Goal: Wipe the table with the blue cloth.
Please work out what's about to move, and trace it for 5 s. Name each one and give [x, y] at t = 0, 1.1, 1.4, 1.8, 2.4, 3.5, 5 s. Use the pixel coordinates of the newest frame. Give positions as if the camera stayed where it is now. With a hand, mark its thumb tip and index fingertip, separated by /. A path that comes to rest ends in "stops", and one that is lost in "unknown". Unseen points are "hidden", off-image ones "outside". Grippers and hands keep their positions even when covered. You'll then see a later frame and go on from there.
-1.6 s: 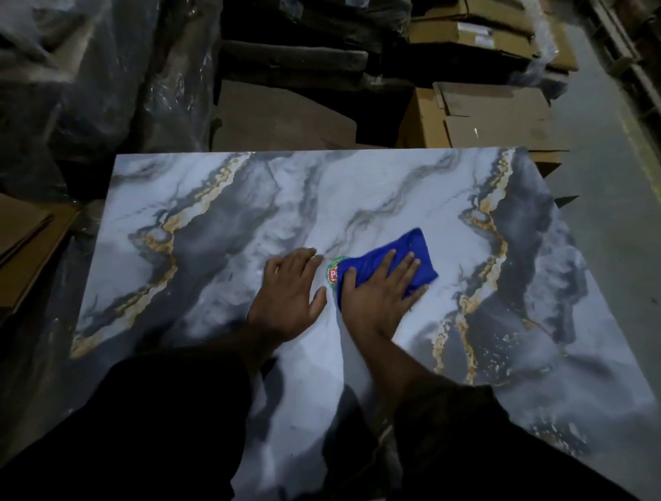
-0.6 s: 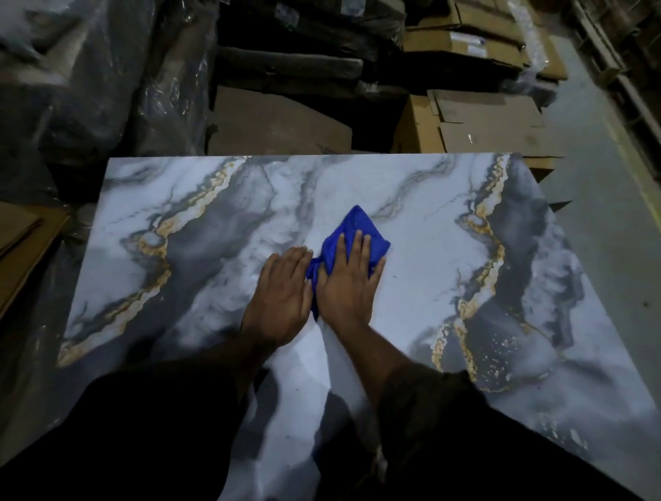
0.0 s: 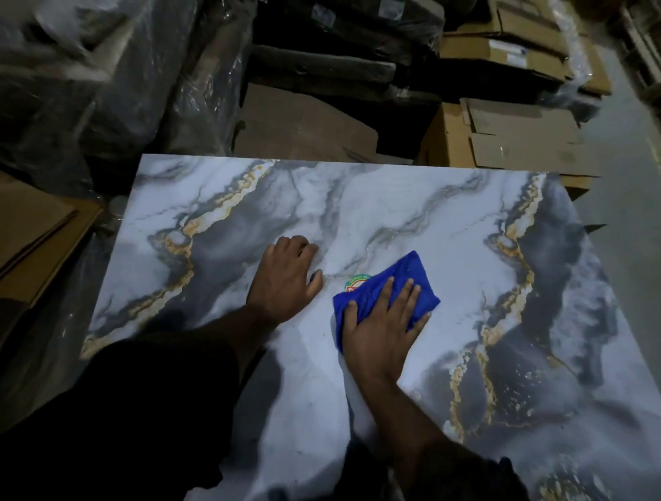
blue cloth: [384, 295] [314, 201] [334, 281] [394, 431] [338, 349] [302, 416] [259, 178]
left hand: [316, 272]/[310, 254] [313, 246]/[307, 219] [316, 250]/[307, 234] [311, 315]/[304, 295] [295, 333]/[299, 308] [277, 317]/[273, 292] [248, 270]/[236, 238]
right hand: [355, 305]/[395, 285] [308, 227]/[300, 196] [317, 308]/[325, 266] [362, 448]/[398, 409] [300, 361]/[334, 330] [273, 442]/[304, 390] [242, 195]/[245, 164]

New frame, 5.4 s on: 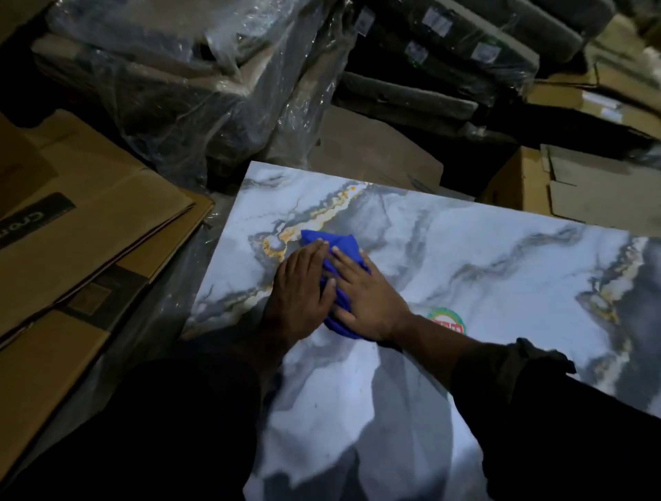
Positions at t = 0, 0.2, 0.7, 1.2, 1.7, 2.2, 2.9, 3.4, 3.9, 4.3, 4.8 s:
blue cloth: [334, 274] [339, 347] [342, 485] [348, 337] [344, 423] [357, 283] [294, 253] [304, 400] [254, 465] [273, 336] [202, 448]
left hand: [330, 277]/[322, 247] [331, 286]/[324, 256] [315, 341]/[313, 303] [305, 323]/[311, 299] [306, 325]/[310, 300] [303, 318]/[300, 285] [287, 312]/[278, 284] [283, 356]/[270, 316] [244, 392]/[246, 349] [218, 365]/[232, 335] [192, 346]/[212, 325]
right hand: [329, 302]/[323, 264] [324, 377]/[322, 326] [292, 499]/[344, 459] [309, 343]/[350, 323] [312, 434]/[353, 399] [328, 292]/[360, 269] [288, 278]/[279, 245] [285, 432]/[293, 373] [211, 476]/[271, 436] [239, 356]/[273, 318] [153, 465]/[216, 421]

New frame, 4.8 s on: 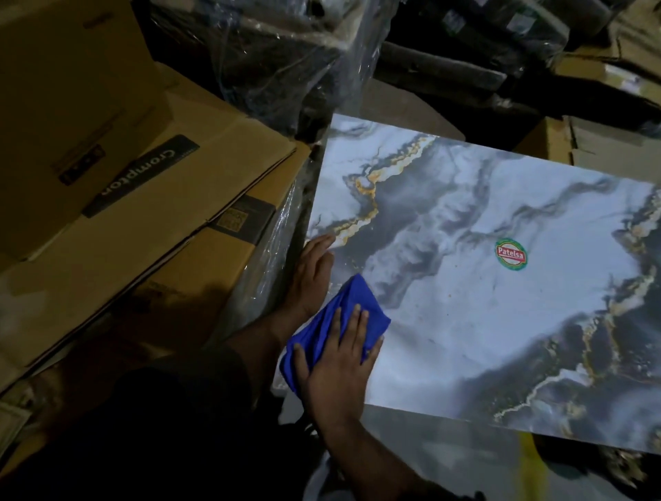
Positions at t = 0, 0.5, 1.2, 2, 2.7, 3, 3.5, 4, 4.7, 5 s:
blue cloth: [335, 335] [372, 240] [396, 154] [332, 170] [365, 346] [440, 343] [579, 366] outside outside outside
left hand: [329, 254]/[334, 243] [335, 240]/[339, 236] [363, 188]/[357, 183] [347, 176]/[334, 158] [389, 296]/[391, 280] [457, 354]/[446, 314] [588, 390]/[579, 346] outside outside outside
right hand: [302, 344]/[340, 318] [344, 242]/[370, 225] [375, 154]/[402, 143] [328, 193]/[321, 169] [335, 360]/[340, 321] [407, 369]/[428, 327] [543, 381]/[567, 347] outside outside outside

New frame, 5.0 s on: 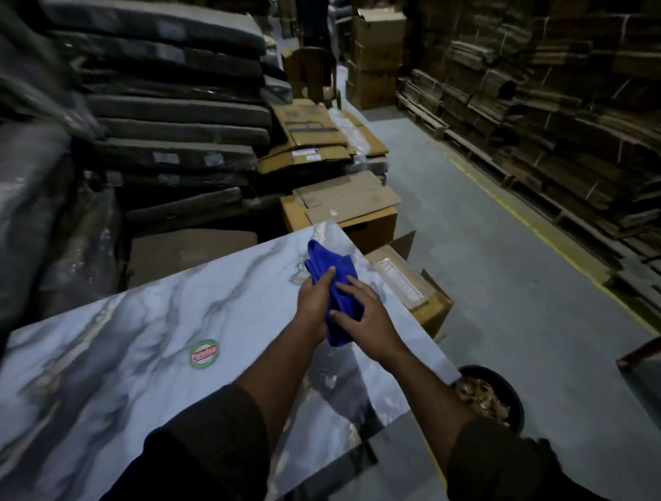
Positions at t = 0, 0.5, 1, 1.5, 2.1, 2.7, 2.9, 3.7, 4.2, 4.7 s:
blue cloth: [334, 289] [229, 284] [122, 325] [109, 304] [150, 289] [166, 253] [167, 268] [162, 246] [165, 236] [203, 250]
left hand: [333, 267]/[335, 275] [227, 282]/[227, 280] [111, 293]/[114, 295] [90, 235]/[88, 228] [43, 223]/[104, 239] [97, 237]/[135, 232] [119, 237]/[129, 228] [129, 236]/[104, 205] [92, 189]/[118, 198] [164, 255]/[169, 240]
right hand: [333, 310]/[334, 286] [223, 250]/[222, 259] [142, 285]/[123, 292] [138, 244]/[146, 271] [160, 234]/[146, 218] [174, 214]/[167, 194] [179, 204]/[179, 183] [174, 190]/[173, 181] [185, 152]/[192, 170] [233, 230]/[224, 211]

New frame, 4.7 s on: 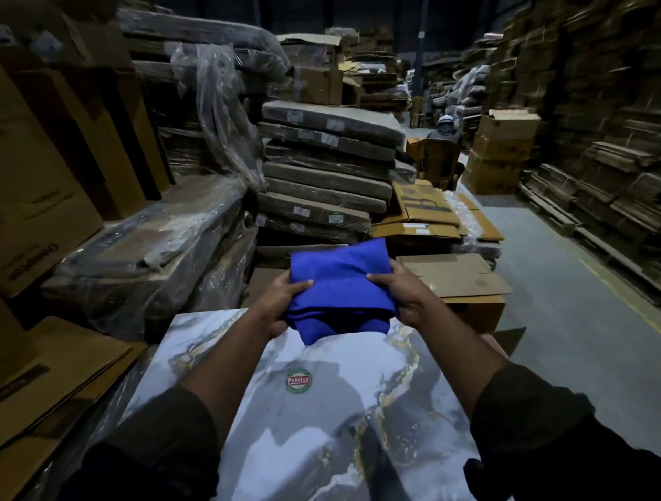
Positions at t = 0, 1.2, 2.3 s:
blue cloth: [341, 290] [414, 292] [535, 342]
left hand: [314, 287]/[318, 276] [368, 256]/[359, 263] [532, 335]/[522, 334]
right hand: [368, 281]/[363, 265] [408, 285]/[416, 278] [542, 349]/[535, 341]

